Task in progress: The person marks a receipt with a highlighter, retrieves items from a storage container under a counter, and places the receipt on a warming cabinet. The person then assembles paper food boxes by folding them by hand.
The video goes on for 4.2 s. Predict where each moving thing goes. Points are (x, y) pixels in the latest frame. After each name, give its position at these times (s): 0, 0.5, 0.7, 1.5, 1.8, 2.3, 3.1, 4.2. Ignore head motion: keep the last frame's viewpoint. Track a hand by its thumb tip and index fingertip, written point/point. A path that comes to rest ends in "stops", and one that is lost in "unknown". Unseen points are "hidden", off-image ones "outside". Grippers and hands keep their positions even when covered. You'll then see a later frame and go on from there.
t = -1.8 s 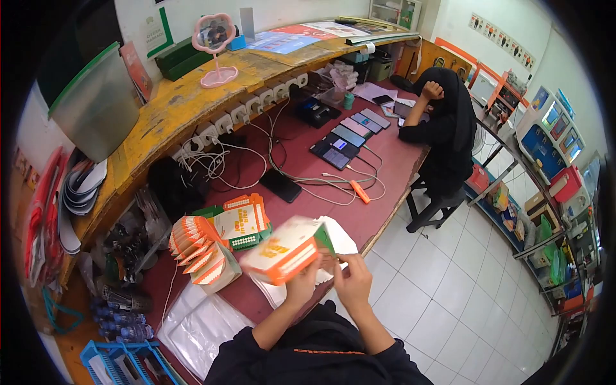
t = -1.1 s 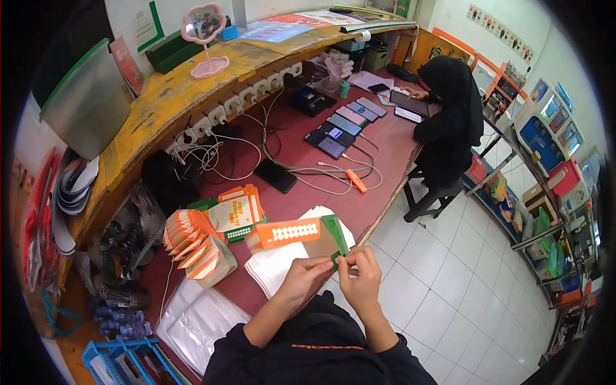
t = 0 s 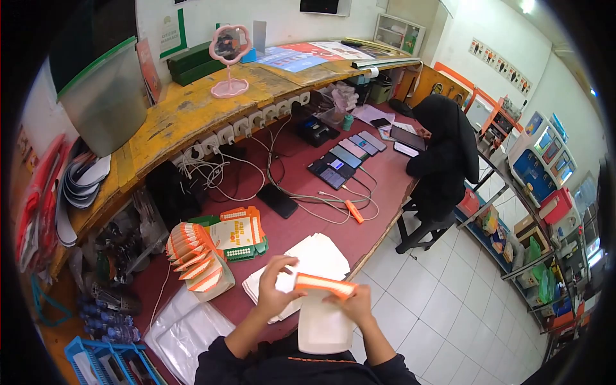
orange and green paper food box: (325, 308) (312, 320) (307, 312) (220, 268) (207, 265) (208, 273) stops
orange and green paper food box: (306, 264) (306, 264) (306, 264) (306, 264) (306, 264) (285, 274) (305, 246) (314, 246)
left hand: (311, 290)/(296, 264) (300, 288)/(302, 300) (292, 294)/(312, 301) (189, 289)/(183, 280) (192, 290)/(177, 270) (192, 294)/(174, 293) (299, 258)/(309, 258) (305, 261)/(310, 253)
right hand: (323, 298)/(333, 286) (330, 293)/(331, 302) (330, 279)/(329, 292) (227, 273)/(234, 268) (207, 262)/(204, 244) (275, 260)/(283, 236) (333, 268)/(334, 261) (318, 282)/(324, 256)

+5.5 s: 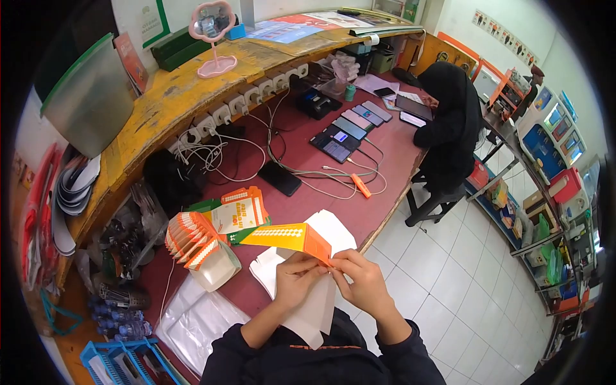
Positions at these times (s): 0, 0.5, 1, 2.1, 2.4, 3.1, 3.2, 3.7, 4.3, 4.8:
orange and green paper food box: (303, 255) (288, 220) (287, 257) (287, 262) (317, 253) (321, 258) (355, 269) (347, 288) (319, 278) (310, 240)
left hand: (325, 269)/(325, 257) (287, 238)/(291, 236) (335, 278)/(334, 270) (333, 277)/(338, 274) (338, 274)/(341, 276) (310, 254)/(321, 251) (295, 246)/(309, 243) (329, 258)/(326, 248) (330, 272)/(332, 266) (331, 263)/(331, 257)
right hand: (334, 271)/(332, 261) (317, 275)/(330, 256) (342, 263)/(345, 263) (343, 277)/(346, 274) (351, 278)/(355, 274) (352, 292)/(349, 278) (355, 285)/(353, 271) (359, 269)/(361, 266) (346, 269)/(347, 268) (333, 270)/(337, 263)

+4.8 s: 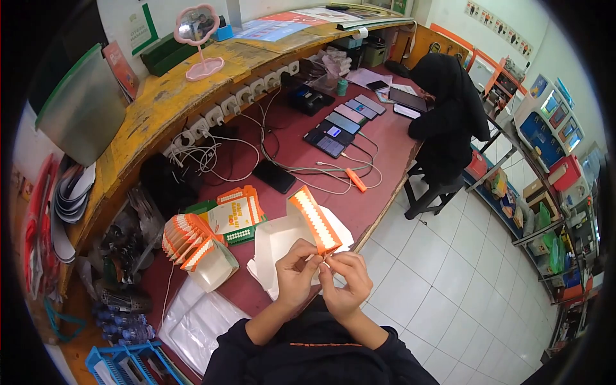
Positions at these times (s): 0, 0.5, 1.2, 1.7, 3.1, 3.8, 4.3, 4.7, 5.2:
orange and green paper food box: (296, 236) (312, 241) (287, 289) (317, 262) (320, 255) (341, 255) (345, 306) (342, 324) (322, 306)
left hand: (321, 258)/(321, 253) (267, 232)/(274, 227) (326, 270)/(321, 256) (331, 262)/(329, 253) (333, 276)/(338, 275) (339, 298)/(342, 292) (325, 333)/(318, 305) (326, 311)/(311, 304) (304, 297)/(310, 310)
right hand: (324, 266)/(326, 259) (344, 265)/(346, 249) (339, 271)/(338, 267) (342, 285)/(344, 278) (352, 279)/(354, 281) (359, 277)/(386, 252) (323, 305)/(331, 292) (353, 288)/(352, 292) (322, 270)/(323, 257)

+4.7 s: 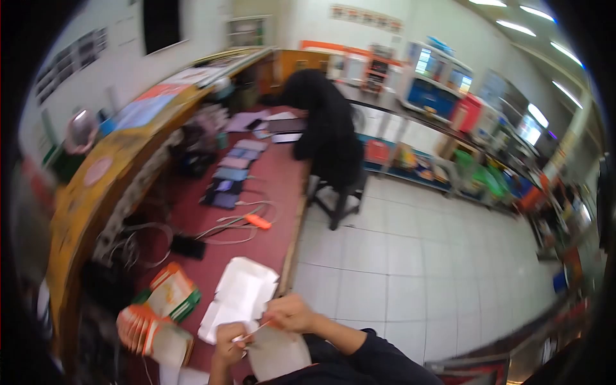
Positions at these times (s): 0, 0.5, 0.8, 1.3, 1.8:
orange and green paper food box: (274, 348) (263, 341) (220, 333) (157, 341) (173, 352)
left hand: (248, 342)/(243, 341) (243, 340)/(255, 348) (189, 357)/(193, 357) (152, 357)/(136, 348) (160, 358)/(149, 357)
right hand: (267, 316)/(270, 319) (248, 311)/(247, 300) (232, 339)/(231, 329) (153, 330)/(147, 315) (172, 342)/(158, 316)

